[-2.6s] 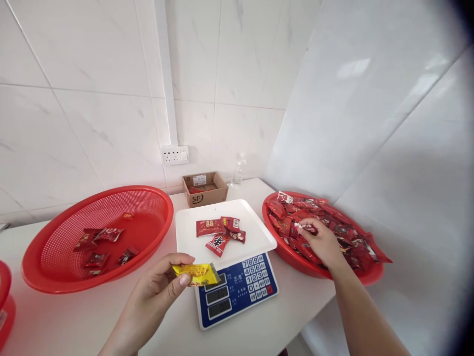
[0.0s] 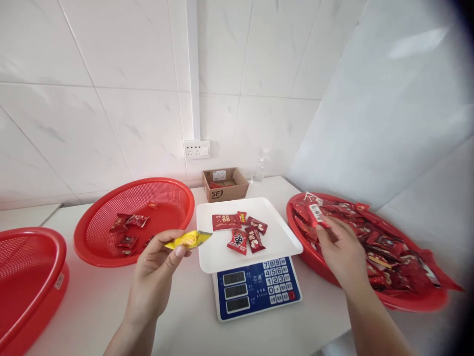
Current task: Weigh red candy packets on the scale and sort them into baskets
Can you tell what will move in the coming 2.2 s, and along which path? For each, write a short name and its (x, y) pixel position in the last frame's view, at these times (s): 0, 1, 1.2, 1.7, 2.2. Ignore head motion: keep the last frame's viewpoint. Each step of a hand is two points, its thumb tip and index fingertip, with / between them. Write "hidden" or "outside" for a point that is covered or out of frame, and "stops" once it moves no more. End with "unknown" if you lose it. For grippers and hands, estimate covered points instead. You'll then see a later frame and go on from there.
yellow candy packet: (190, 239) (189, 236) (206, 257) (273, 321) (328, 251)
red packet with white label: (317, 215) (332, 237) stops
left hand: (183, 246)/(181, 235) (190, 243)/(188, 227) (205, 258)/(206, 246) (271, 307)/(265, 274) (236, 231)/(230, 211)
right hand: (317, 227)/(315, 216) (312, 241)/(307, 236) (311, 241)/(307, 233) (261, 339)/(243, 298) (323, 249)/(318, 237)

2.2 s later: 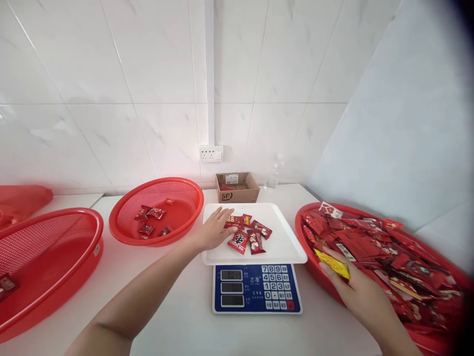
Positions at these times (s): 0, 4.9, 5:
red packet marked 88: (234, 221) hidden (234, 236)
red packet with black and white lettering: (238, 240) (247, 226) (236, 224)
left hand: (237, 230)/(233, 211) (253, 239)/(250, 216) (249, 229)/(242, 213)

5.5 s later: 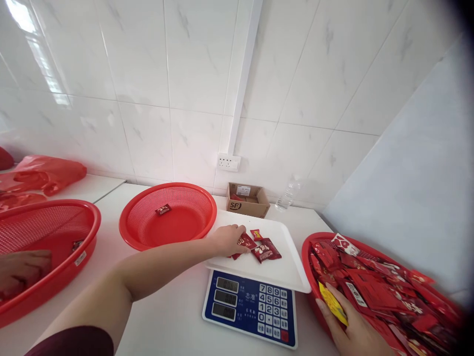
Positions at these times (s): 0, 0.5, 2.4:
red packet marked 88: (237, 253) hidden (191, 230)
red packet with black and white lettering: (247, 241) (211, 205) hidden
left hand: (251, 252)/(244, 236) (215, 208)/(212, 205) (189, 247)/(195, 235)

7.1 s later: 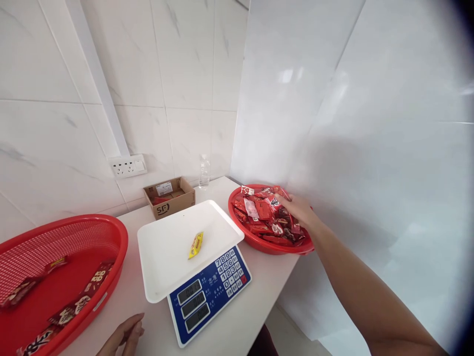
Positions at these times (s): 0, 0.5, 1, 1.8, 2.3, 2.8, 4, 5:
dark red packet with white emblem: hidden (271, 225) (237, 218) (193, 241) stops
red packet with gold print: hidden hidden hidden hidden hidden (243, 214) (194, 228) (194, 228)
right hand: (274, 195)/(275, 198) (269, 232)/(266, 217) (241, 216)/(241, 211) (268, 203)/(270, 200) (258, 226)/(252, 222) (247, 209)/(245, 204) (226, 215)/(222, 206) (241, 220)/(238, 214)

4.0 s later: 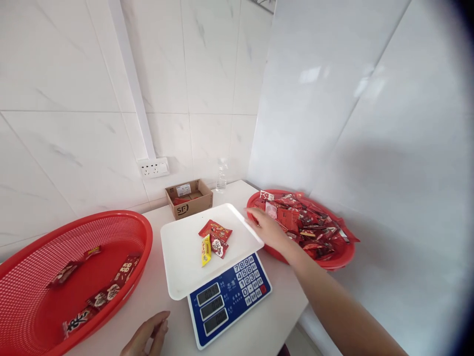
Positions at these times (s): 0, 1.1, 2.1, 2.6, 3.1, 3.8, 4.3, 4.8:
red packet with black and white lettering: hidden (267, 224) (233, 252) stops
long red candy packet: hidden hidden hidden hidden (309, 228) (223, 241) hidden hidden
right hand: (246, 220)/(242, 210) (263, 226)/(259, 219) (300, 234)/(296, 230) (308, 234)/(299, 229) (310, 231)/(306, 224) (224, 252)/(219, 238) (210, 253)/(207, 235) (205, 255)/(203, 245)

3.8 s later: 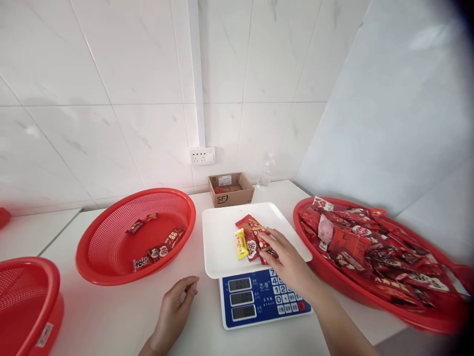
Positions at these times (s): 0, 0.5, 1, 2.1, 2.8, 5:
left hand: (196, 285)/(199, 283) (196, 284)/(200, 283) (196, 286)/(201, 284) (196, 287)/(201, 285) (196, 287)/(200, 286) (80, 274)/(103, 254)
right hand: (263, 250)/(257, 234) (247, 246)/(245, 227) (242, 246)/(240, 236) (234, 246)/(234, 229) (269, 237)/(267, 222) unknown

